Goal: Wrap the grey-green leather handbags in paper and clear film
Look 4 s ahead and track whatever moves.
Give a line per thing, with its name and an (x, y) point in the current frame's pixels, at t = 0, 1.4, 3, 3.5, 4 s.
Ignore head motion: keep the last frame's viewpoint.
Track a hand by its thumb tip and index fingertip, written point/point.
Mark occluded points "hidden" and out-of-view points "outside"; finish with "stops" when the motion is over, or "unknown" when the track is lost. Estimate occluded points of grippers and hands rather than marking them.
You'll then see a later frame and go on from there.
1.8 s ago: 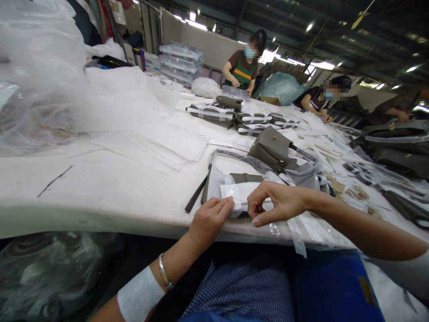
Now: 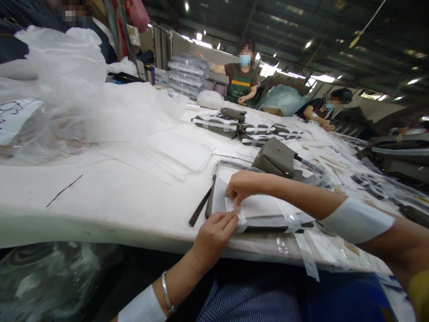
grey-green handbag wrapped in white paper: (258, 204) (235, 205) hidden hidden (230, 193)
coiled strap in clear film: hidden hidden hidden (318, 169) (335, 166)
left hand: (236, 226)/(241, 218) (233, 232)/(249, 225) unknown
right hand: (234, 210)/(236, 201) (234, 181)/(231, 184) (355, 186)/(347, 182) (317, 168)/(320, 168) (341, 182)/(332, 173)

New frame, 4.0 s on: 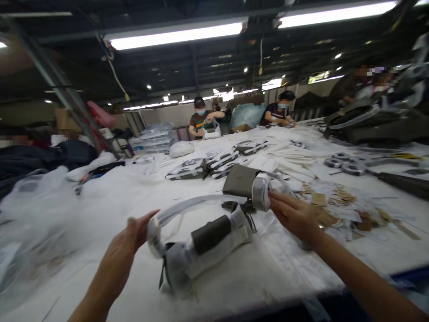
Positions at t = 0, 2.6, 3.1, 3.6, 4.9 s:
coiled strap in clear film: (261, 193) hidden hidden hidden (205, 228)
brown and white cardboard strip: hidden hidden (409, 228) (361, 203) (277, 283)
right hand: (271, 206)/(262, 200) (394, 231)/(398, 227) (400, 224)/(419, 232) (365, 220)/(361, 224) (271, 268)/(272, 273)

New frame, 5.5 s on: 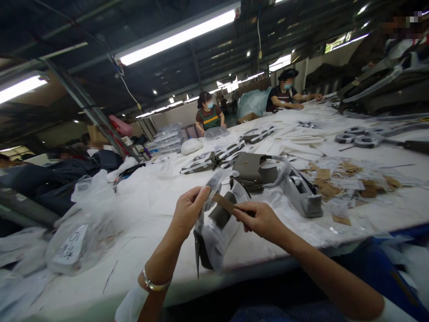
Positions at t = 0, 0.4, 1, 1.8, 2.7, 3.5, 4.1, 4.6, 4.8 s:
brown and white cardboard strip: (227, 205) (214, 194) (217, 195) (221, 199) (216, 194) (214, 196) (207, 196) stops
piece of clear tape: hidden hidden hidden hidden hidden hidden hidden (307, 184) (314, 198)
left hand: (209, 188)/(211, 199) (211, 190)/(214, 197) (211, 193)/(214, 188) (214, 195)/(213, 191) (210, 198)/(214, 192) (210, 206)/(210, 185) (209, 198)/(202, 188) stops
right hand: (233, 212)/(231, 218) (216, 198)/(211, 200) (216, 191)/(212, 195) (220, 201)/(215, 194) (215, 198)/(219, 201) (217, 200)/(216, 198) (286, 184)/(286, 183) (311, 184)/(309, 188) (317, 197)/(317, 201)

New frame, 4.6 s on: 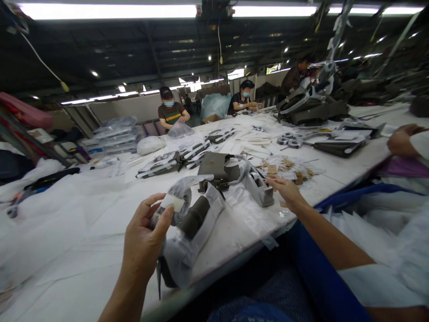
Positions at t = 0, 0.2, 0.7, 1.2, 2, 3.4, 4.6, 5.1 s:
coiled strap in clear film: (174, 204) (174, 203) (176, 205) (180, 208) (182, 209) (182, 210) (174, 209) (177, 208)
brown and white cardboard strip: (173, 203) (172, 202) (178, 201) (184, 201) (186, 205) (185, 207) (176, 199) (179, 197)
piece of clear tape: (263, 179) (269, 190) (243, 203) (183, 206) (187, 205) (186, 207) hidden hidden
left hand: (175, 205)/(165, 195) (174, 204)/(165, 194) (178, 204)/(170, 194) (181, 208)/(175, 198) (182, 212)/(177, 201) (183, 214)/(176, 203) (169, 227)/(154, 210) unknown
right hand: (266, 178)/(265, 182) (271, 189)/(271, 192) (246, 202)/(243, 202) (182, 206)/(188, 216) (187, 209)/(183, 208) (186, 206)/(183, 210) (241, 191)/(238, 191) (281, 180)/(282, 181)

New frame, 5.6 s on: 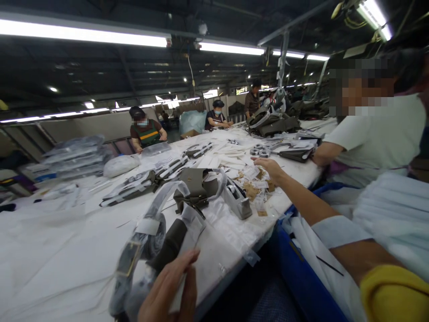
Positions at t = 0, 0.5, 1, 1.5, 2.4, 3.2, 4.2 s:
brown hang tag with white string: (258, 174) (224, 259) (222, 262) (225, 249) outside (160, 290) outside
left hand: (199, 264)/(200, 245) (233, 218)/(235, 216) (210, 218)/(213, 214) (185, 239)/(192, 237) outside (140, 292)/(152, 268) outside/(97, 280)
right hand: (254, 163)/(250, 165) (225, 208)/(226, 215) (214, 248)/(210, 229) (216, 256)/(211, 236) (190, 296)/(187, 292) (145, 284)/(140, 278) outside

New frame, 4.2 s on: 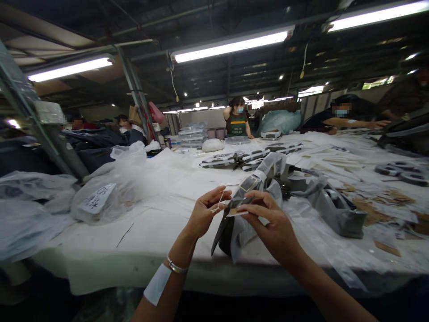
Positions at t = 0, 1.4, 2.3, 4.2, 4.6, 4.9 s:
grey-green handbag wrapped in white paper: (247, 219) (245, 221) (246, 219) (225, 151) stops
grey-green handbag with gold clasp: (291, 180) (291, 180) (291, 180) (277, 178) (272, 171) (255, 178)
brown hang tag with white string: (239, 214) (218, 210) (253, 253) hidden hidden hidden
left hand: (226, 204)/(224, 187) (213, 215)/(222, 195) (249, 277)/(264, 268) (262, 173)/(260, 176) (253, 166)/(256, 168) (256, 196)/(254, 194)
right hand: (244, 211)/(238, 209) (239, 201)/(222, 195) (244, 203)/(227, 198) unknown

